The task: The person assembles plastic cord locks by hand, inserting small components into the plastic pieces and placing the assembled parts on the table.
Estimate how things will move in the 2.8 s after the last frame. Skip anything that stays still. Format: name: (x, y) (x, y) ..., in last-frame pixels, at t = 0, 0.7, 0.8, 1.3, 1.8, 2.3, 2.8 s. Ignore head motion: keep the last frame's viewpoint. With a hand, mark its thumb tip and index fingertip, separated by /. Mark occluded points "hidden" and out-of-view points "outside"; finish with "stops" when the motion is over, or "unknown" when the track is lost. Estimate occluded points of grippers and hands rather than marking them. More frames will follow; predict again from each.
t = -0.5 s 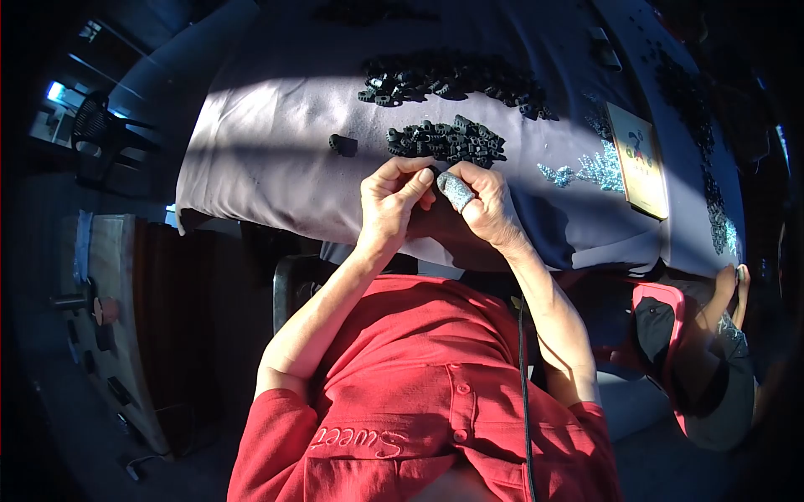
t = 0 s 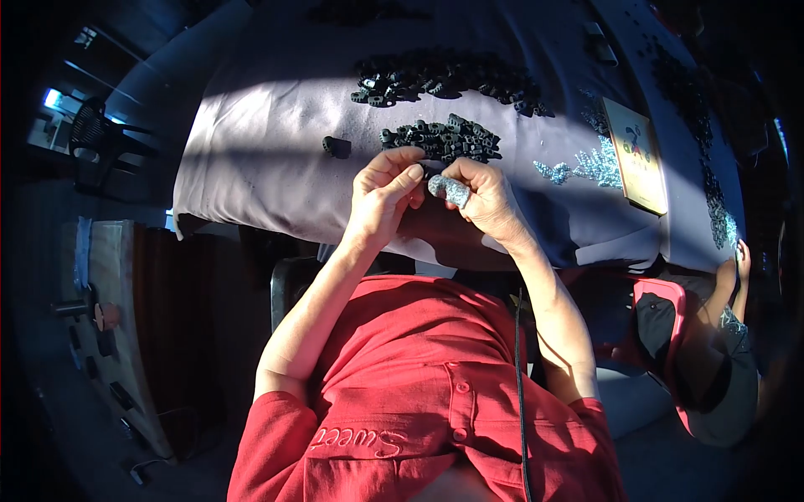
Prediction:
left hand: (418, 167)/(420, 152) (429, 177)/(426, 155) (427, 177)/(426, 154) (430, 177)/(428, 161) (425, 173)/(431, 166) stops
right hand: (443, 189)/(439, 186) (426, 209)/(422, 175) (422, 207)/(421, 177) (437, 197)/(435, 168) (560, 170)/(555, 165) (553, 170)/(546, 156) (555, 131)/(554, 129)

